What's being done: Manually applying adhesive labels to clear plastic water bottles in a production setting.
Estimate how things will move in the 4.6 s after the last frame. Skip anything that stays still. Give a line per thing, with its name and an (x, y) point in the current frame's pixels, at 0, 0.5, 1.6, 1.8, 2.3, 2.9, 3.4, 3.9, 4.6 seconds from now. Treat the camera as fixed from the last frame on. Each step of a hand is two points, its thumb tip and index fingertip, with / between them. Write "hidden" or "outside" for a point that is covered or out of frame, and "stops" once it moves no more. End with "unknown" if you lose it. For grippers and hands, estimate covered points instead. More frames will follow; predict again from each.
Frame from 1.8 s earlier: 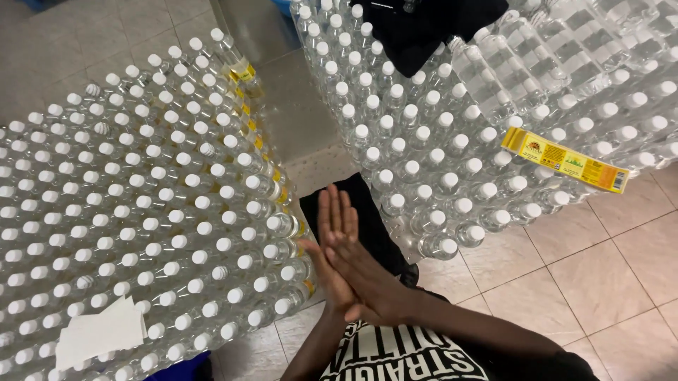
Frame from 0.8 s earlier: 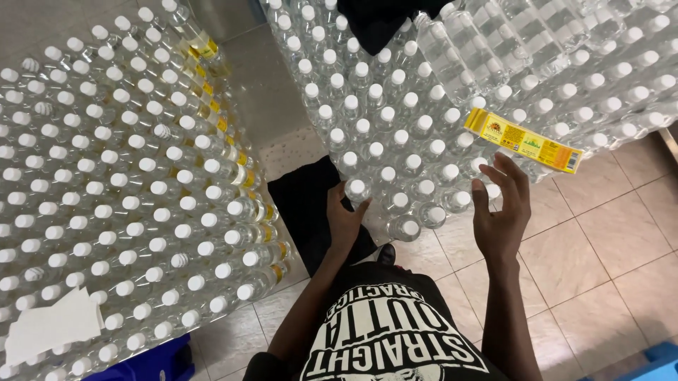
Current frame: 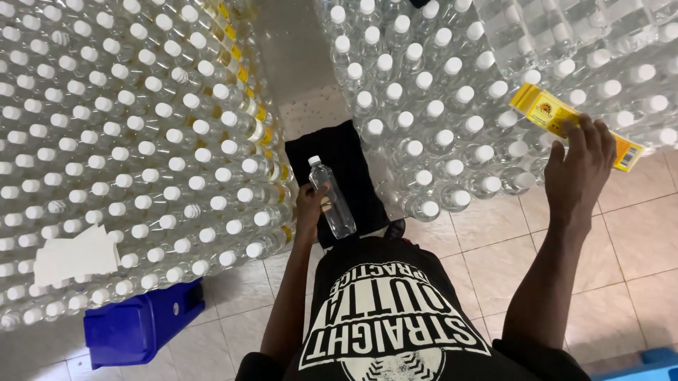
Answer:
yellow adhesive label: (577, 129) (579, 131) (489, 183) (431, 202) (365, 230) (350, 230) (352, 239) (359, 240) (342, 222)
left hand: (326, 185)/(317, 182) (340, 179)/(326, 179) (344, 253)/(356, 229) (266, 364)/(346, 318) (296, 302)/(323, 264) (334, 217)/(335, 203) (349, 221)/(351, 208) (351, 225)/(352, 211) (310, 207)/(310, 194)
right hand: (560, 144)/(567, 126) (562, 134)/(563, 128) (497, 175)/(509, 164) (445, 194)/(451, 183) (390, 223)/(389, 203) (359, 229)/(363, 202) (353, 230)/(354, 212) (364, 221)/(363, 211) (381, 215)/(382, 209)

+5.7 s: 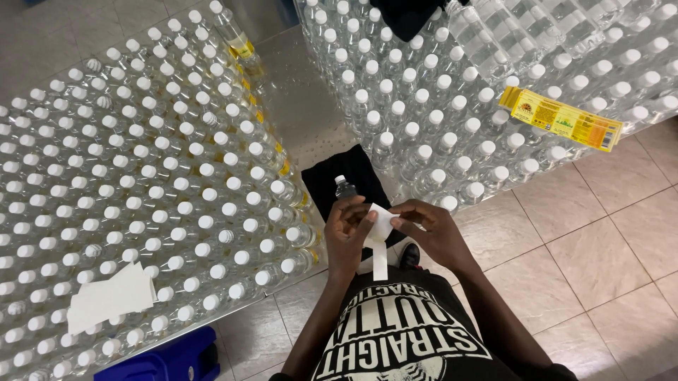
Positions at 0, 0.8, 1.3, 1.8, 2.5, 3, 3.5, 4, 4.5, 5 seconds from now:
yellow adhesive label: (380, 228) (378, 218) (383, 235) (379, 200) (359, 210) (325, 204) (341, 210) (344, 210) (365, 223) (379, 227)
white label backing strip: hidden hidden hidden (283, 225) (110, 304) stops
left hand: (374, 213)/(363, 197) (388, 239)/(371, 193) (360, 216)/(373, 203) (234, 235)/(241, 215) (60, 317)/(50, 314) (292, 246)/(312, 231) (338, 215)/(341, 201) (346, 218)/(337, 199) (353, 230)/(341, 204) (340, 230)/(346, 210)
right hand: (394, 222)/(388, 211) (388, 214)/(385, 206) (379, 227)/(374, 215) (422, 202)/(423, 192) (391, 210)/(391, 199) (352, 237)/(341, 236) (389, 237)/(374, 238) (403, 224)/(402, 219) (391, 223)/(386, 214) (397, 214)/(394, 210)

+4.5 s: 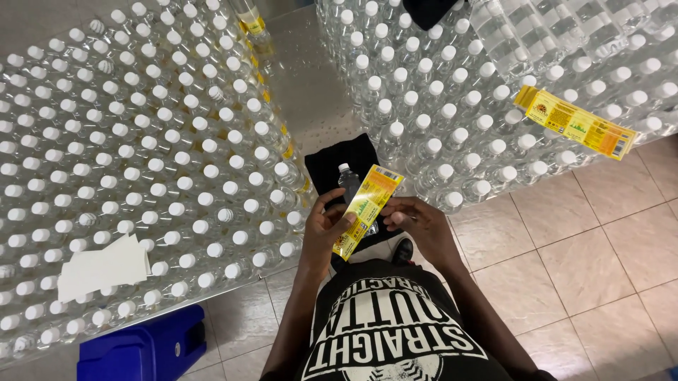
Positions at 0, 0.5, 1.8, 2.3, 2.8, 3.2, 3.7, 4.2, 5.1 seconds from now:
yellow adhesive label: (367, 212) (380, 216) (375, 201) (374, 204) stops
left hand: (355, 217)/(344, 191) (341, 217)/(348, 197) (358, 206)/(358, 200) (358, 207)/(358, 203) (356, 206)/(358, 202) (354, 206)/(356, 201) (355, 207)/(352, 201) (355, 208)/(351, 201) (354, 209)/(353, 207)

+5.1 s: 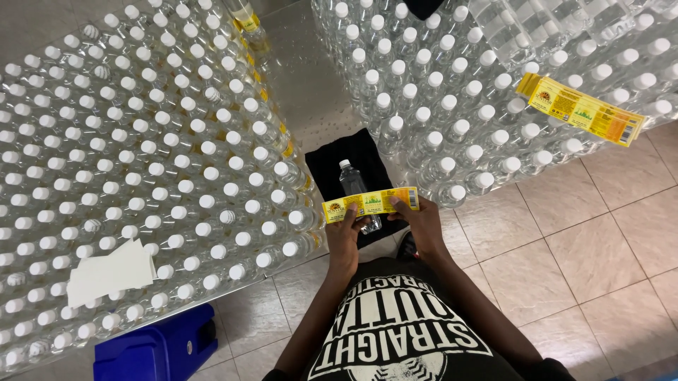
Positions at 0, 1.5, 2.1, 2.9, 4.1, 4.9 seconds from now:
clear plastic water bottle with white cap: (356, 189) (356, 189) (356, 189) (358, 197) (360, 219) (345, 218)
yellow adhesive label: (371, 203) (363, 213) (363, 214) (362, 211) (380, 213) (377, 230)
left hand: (354, 206)/(353, 204) (354, 215)/(347, 218) (354, 215)/(347, 219) (357, 212)/(351, 215) (337, 196)/(321, 183) (348, 201)/(334, 194)
right hand: (391, 198)/(392, 199) (378, 207)/(379, 207) (378, 208)/(380, 208) (366, 207)/(379, 206) (379, 228)/(386, 188) (359, 237)/(367, 197)

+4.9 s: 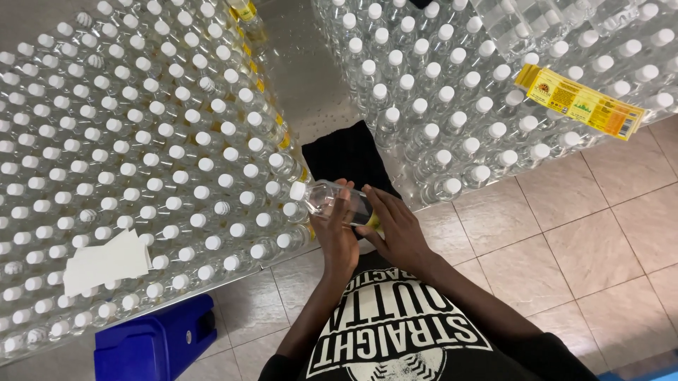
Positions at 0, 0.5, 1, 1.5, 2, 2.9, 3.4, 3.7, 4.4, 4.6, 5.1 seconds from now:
clear plastic water bottle with white cap: (337, 204) (345, 206) (359, 208) (385, 207) (426, 181) (388, 212) (389, 214) stops
yellow adhesive label: (374, 221) (384, 221) (389, 228) (382, 202) (375, 174) (371, 213) (369, 233) stops
left hand: (346, 191)/(332, 185) (359, 196)/(342, 184) (377, 202)/(355, 180) (407, 225)/(375, 173) (407, 220)/(390, 192) (394, 230)/(374, 204) (397, 240)/(376, 209) (403, 245)/(384, 211) stops
right hand: (356, 228)/(365, 188) (359, 232)/(367, 185) (381, 228)/(374, 192) (383, 227)/(385, 183) (404, 191)/(434, 166) (373, 237)/(378, 187) (374, 243)/(374, 195) (380, 248)/(380, 197) (380, 248)/(379, 199) (380, 247)/(379, 197) (377, 246)/(377, 193)

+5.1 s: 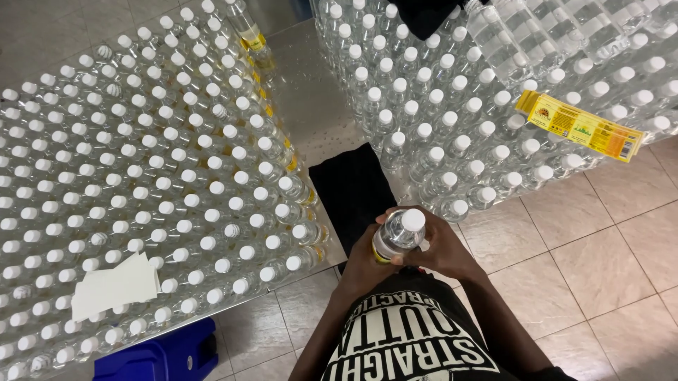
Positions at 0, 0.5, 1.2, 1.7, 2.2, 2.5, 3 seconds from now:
clear plastic water bottle with white cap: (397, 235) (387, 230) (311, 110) (282, 52) (265, 39) (258, 39) (256, 36)
yellow adhesive label: (379, 253) (375, 254) (309, 130) (284, 71) (267, 59) (262, 59) (260, 56)
left hand: (410, 264)/(391, 231) (404, 260)/(384, 228) (333, 285)/(325, 246) (268, 279)/(285, 262) (257, 278)/(278, 262) (270, 290)/(280, 272) (259, 287)/(276, 271)
right hand: (386, 264)/(385, 211) (382, 255)/(380, 206) (301, 119)/(322, 90) (272, 59)/(290, 32) (255, 46)/(269, 15) (252, 45)/(262, 17) (256, 44)/(268, 17)

